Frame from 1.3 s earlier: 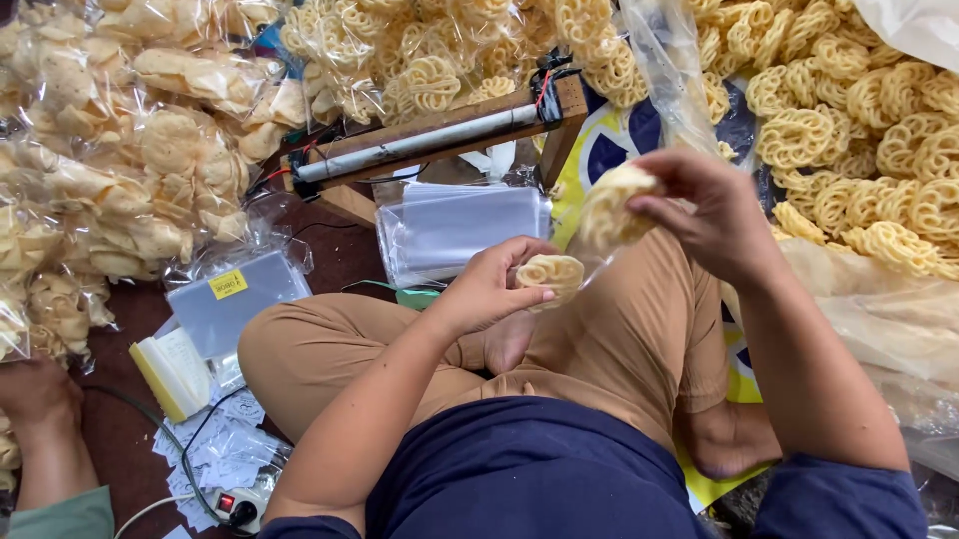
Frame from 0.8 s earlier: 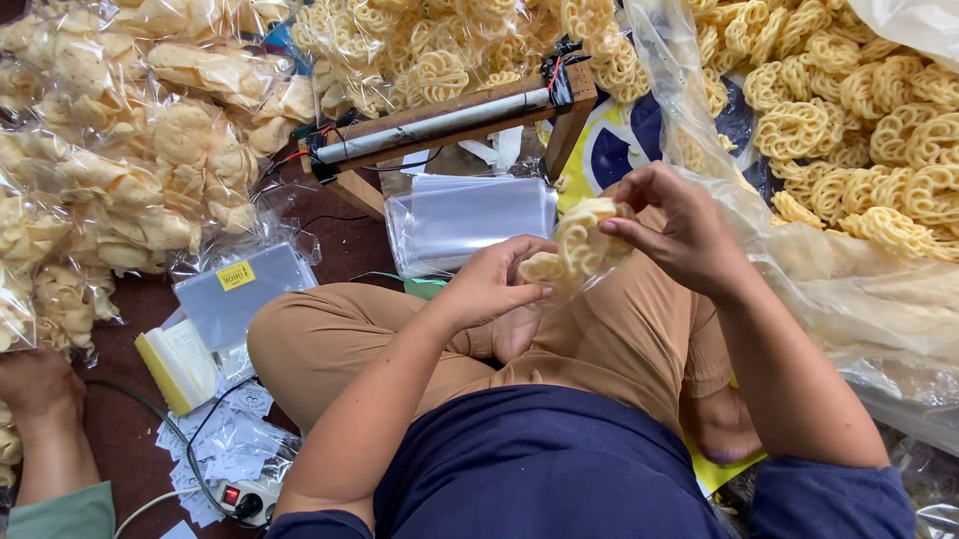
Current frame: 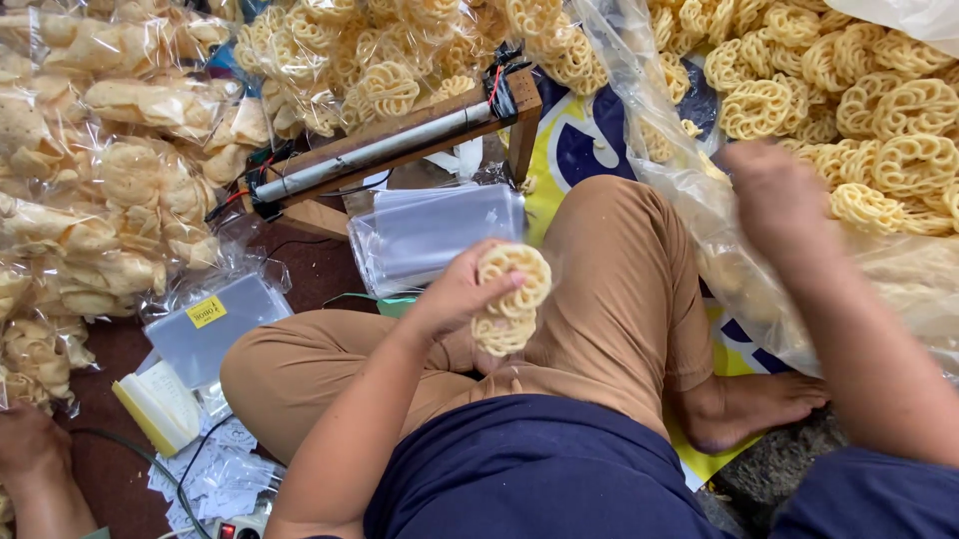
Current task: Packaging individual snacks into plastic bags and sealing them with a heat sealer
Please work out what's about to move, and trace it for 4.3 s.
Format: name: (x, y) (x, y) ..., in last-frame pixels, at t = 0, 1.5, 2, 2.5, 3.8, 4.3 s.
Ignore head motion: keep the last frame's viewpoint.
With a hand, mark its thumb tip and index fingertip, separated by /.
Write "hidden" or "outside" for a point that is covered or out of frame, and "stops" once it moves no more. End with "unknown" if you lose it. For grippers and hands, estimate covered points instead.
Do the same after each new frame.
clear plastic snack bag: (509, 304) (491, 299) (498, 271) (486, 242) (485, 238) (475, 236)
round yellow lattice cracker: hidden (455, 284) (443, 296) (441, 262) (443, 200) hidden
left hand: (521, 281)/(521, 262) (471, 279)/(465, 254) (390, 288)/(398, 243) (392, 256)/(387, 247) (385, 180)/(387, 187) (393, 217)/(395, 224)
right hand: (760, 180)/(724, 167) (455, 248)/(460, 241) (483, 236)/(475, 227) (487, 207)/(480, 208) (466, 135)/(479, 141) (465, 180)/(464, 196)

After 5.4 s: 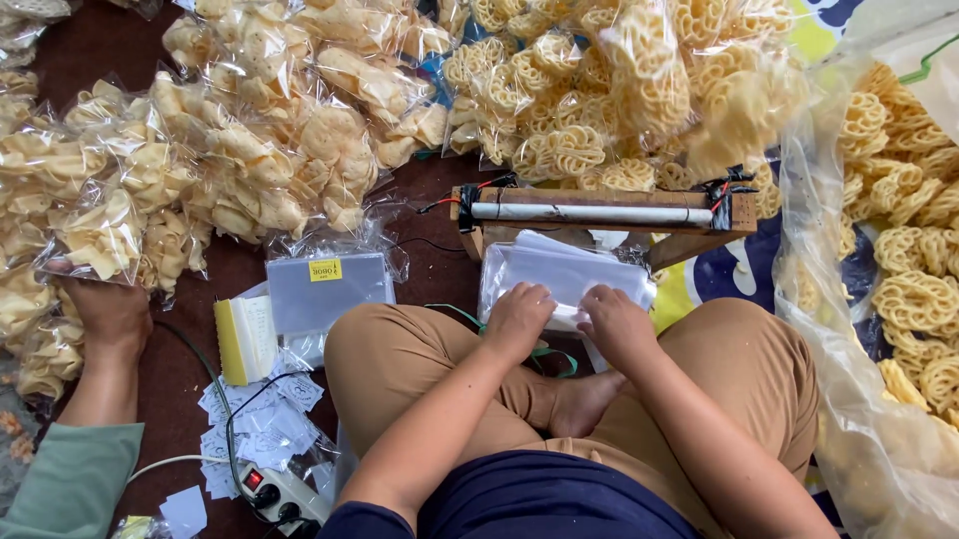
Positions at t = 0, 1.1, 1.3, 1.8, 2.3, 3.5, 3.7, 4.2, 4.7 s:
clear plastic snack bag: (566, 299) (632, 393) (570, 341) (629, 343) (611, 370) (638, 337) (657, 336) (636, 369) (630, 413)
round yellow lattice cracker: hidden hidden hidden (884, 277) (631, 353) (639, 333) (657, 330) (620, 367) hidden
round yellow lattice cracker: hidden hidden hidden hidden hidden (911, 287) (915, 247) (672, 348) (638, 390)
left hand: (553, 313)/(549, 308) (651, 377)/(635, 329) (578, 319)/(569, 274) (613, 320)/(627, 331) (603, 338)/(622, 317) (639, 346)/(642, 315) (665, 350)/(662, 309) (633, 388)/(639, 345) (652, 422)/(648, 362)
right hand: (583, 331)/(585, 311) (653, 376)/(665, 380) (840, 298)/(840, 283) (882, 285)/(912, 267) (627, 374)/(643, 340) (901, 289)/(934, 283) (911, 254)/(953, 238) (701, 348)/(697, 324) (655, 387)/(673, 378)

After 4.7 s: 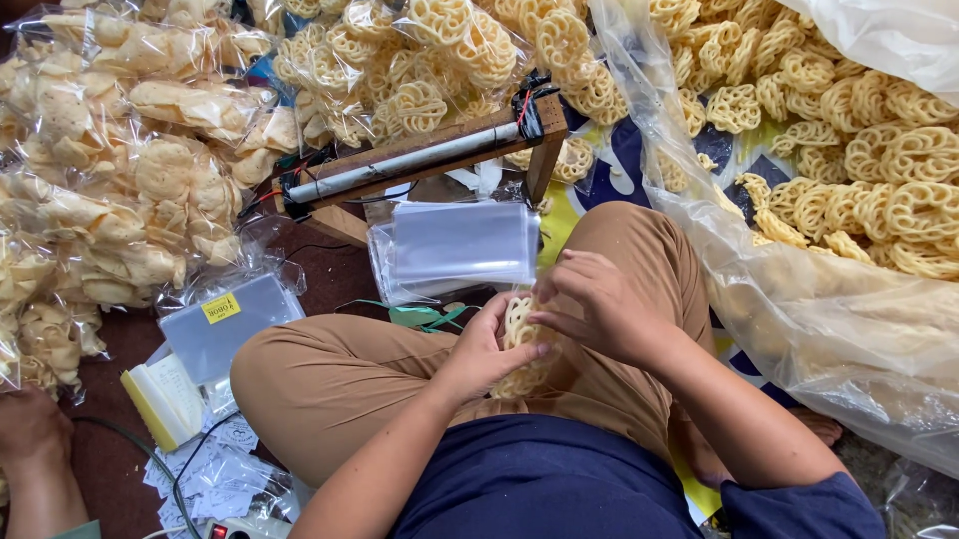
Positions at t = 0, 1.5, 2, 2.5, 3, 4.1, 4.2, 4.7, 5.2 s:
clear plastic snack bag: (521, 347) (503, 299) (516, 273) (449, 342) (433, 336) (443, 299) (447, 294) (445, 248) (468, 235)
round yellow lattice cracker: (523, 323) (499, 280) (516, 261) hidden hidden hidden hidden hidden hidden
round yellow lattice cracker: hidden (724, 49) (668, 97) (452, 322) (430, 337) (444, 302) (447, 294) (445, 248) (465, 208)
left hand: (547, 348)/(533, 294) (508, 274)/(502, 256) (540, 280)/(520, 225) (475, 361)/(456, 304) (465, 355)/(446, 300) (409, 293)/(393, 267) (399, 289)/(373, 263) (406, 249)/(407, 245) (412, 186)/(415, 191)
right hand: (530, 315)/(544, 300) (701, 78)/(733, 39) (697, 110)/(722, 90) (475, 319)/(467, 310) (441, 340)/(453, 340) (475, 287)/(479, 275) (492, 264)/(506, 253) (495, 231)/(496, 228) (496, 152)/(506, 158)

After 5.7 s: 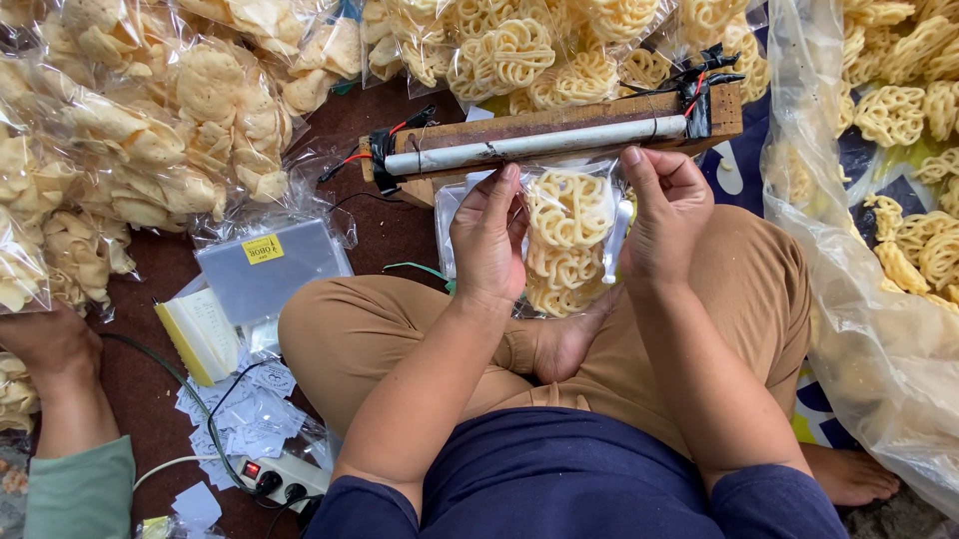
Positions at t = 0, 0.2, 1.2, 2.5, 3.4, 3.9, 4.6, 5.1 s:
clear plastic snack bag: hidden hidden (529, 245) (542, 270) (607, 367) (620, 358) (613, 339) (648, 320)
round yellow lattice cracker: hidden hidden hidden hidden (624, 347) (630, 344) (615, 332) (636, 317)
round yellow lattice cracker: hidden hidden hidden hidden hidden hidden outside (795, 250)
left hand: (514, 172)/(511, 177) (516, 191)/(518, 193) (510, 258)/(508, 258) (505, 274)/(494, 238) (590, 331)/(618, 301) (631, 379)/(594, 291) (615, 349)/(623, 294) (644, 348)/(655, 294)
right hand: (623, 148)/(634, 155) (648, 158)/(654, 171) (547, 289)/(546, 253) outside (610, 350)/(618, 328) (633, 362)/(625, 328) outside (807, 267)/(844, 233)

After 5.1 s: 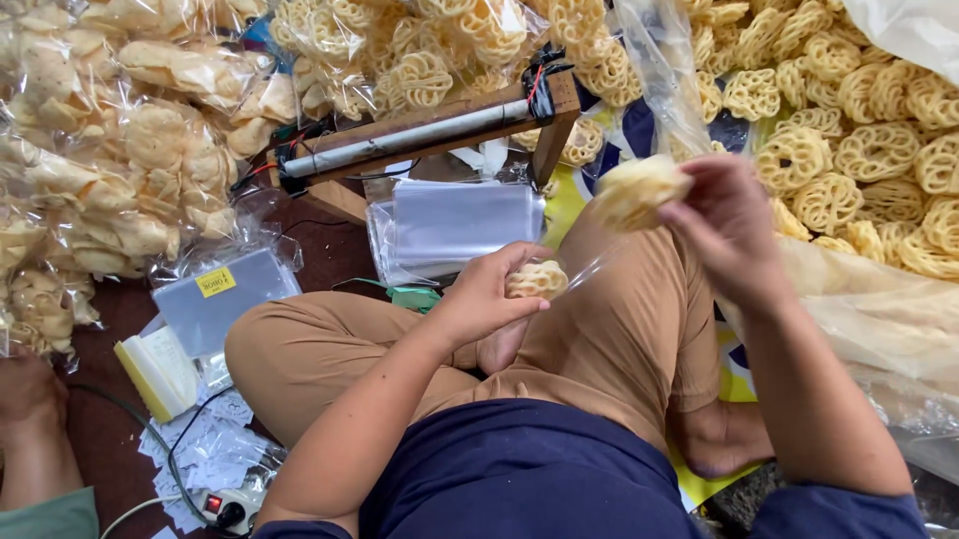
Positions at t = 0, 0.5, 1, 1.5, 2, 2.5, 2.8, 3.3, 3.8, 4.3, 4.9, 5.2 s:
clear plastic snack bag: (547, 281) (531, 300) (527, 287) (516, 277) (495, 286) (496, 283) (503, 272) (491, 235) (497, 223) (494, 230) (493, 293) (479, 314)
round yellow lattice cracker: (640, 193) (526, 290) (528, 262) hidden hidden hidden hidden hidden hidden hidden hidden hidden
round yellow lattice cracker: (793, 159) (793, 159) (726, 123) (491, 284) (428, 309) (414, 297) (424, 312) (415, 254) (436, 189) (436, 178) (402, 266) (383, 288)
left hand: (546, 306)/(551, 258) (547, 318)/(545, 278) (546, 284)/(538, 237) (528, 316)/(505, 250) (485, 313)/(475, 269) (470, 295)/(454, 254) (418, 278)/(408, 259) (422, 258)/(406, 238) (408, 169)/(413, 172) (409, 167)/(412, 177) (427, 271)/(423, 265) (355, 280)/(390, 267)
right hand: (661, 211)/(679, 175) (558, 283)/(564, 275) (725, 130)/(774, 118) (523, 275)/(527, 238) (473, 265)/(484, 259) (483, 243)/(472, 239) (523, 247)/(515, 251) (500, 229)/(480, 199) (504, 139)/(509, 146) (502, 138)/(513, 143) (490, 243)/(488, 256) (458, 350)/(444, 309)

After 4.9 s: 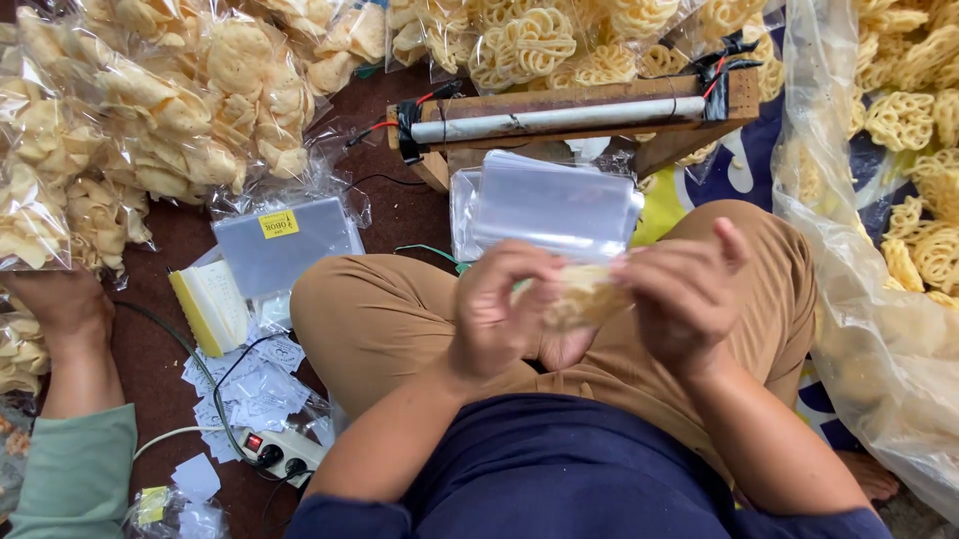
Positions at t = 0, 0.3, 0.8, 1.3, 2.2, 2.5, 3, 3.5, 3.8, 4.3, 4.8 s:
clear plastic snack bag: (578, 295) (561, 315) outside hidden hidden hidden hidden hidden hidden hidden hidden
clear plastic snack bag: hidden hidden (553, 233) (585, 273) (559, 290) (625, 315) (606, 315) (642, 337) (644, 313) (676, 310) (654, 323)
round yellow lattice cracker: (578, 295) (556, 308) hidden hidden hidden hidden hidden hidden hidden hidden hidden
round yellow lattice cracker: hidden hidden hidden hidden hidden (908, 200) (635, 299) (642, 331) (644, 308) (675, 307) (644, 320)
round yellow lattice cracker: hidden hidden hidden hidden hidden hidden hidden hidden hidden (889, 198) (732, 278)
left hand: (558, 282)/(553, 273) (448, 263)/(484, 254) (538, 241)/(527, 248) (563, 267)/(545, 286) (543, 278)/(547, 272) (616, 283)/(621, 272) (596, 272)/(607, 263) (655, 342)/(657, 256) (644, 325)/(650, 285) (680, 339)/(682, 297) (644, 350)/(656, 299)
right hand: (623, 259)/(615, 271) (569, 367)/(552, 317) (581, 255)/(580, 261) (650, 252)/(656, 246) outside (927, 220)/outside (652, 334)/(649, 326) (683, 312)/(682, 309) outside/(947, 203) (915, 220)/(945, 188) (767, 291)/(769, 251)

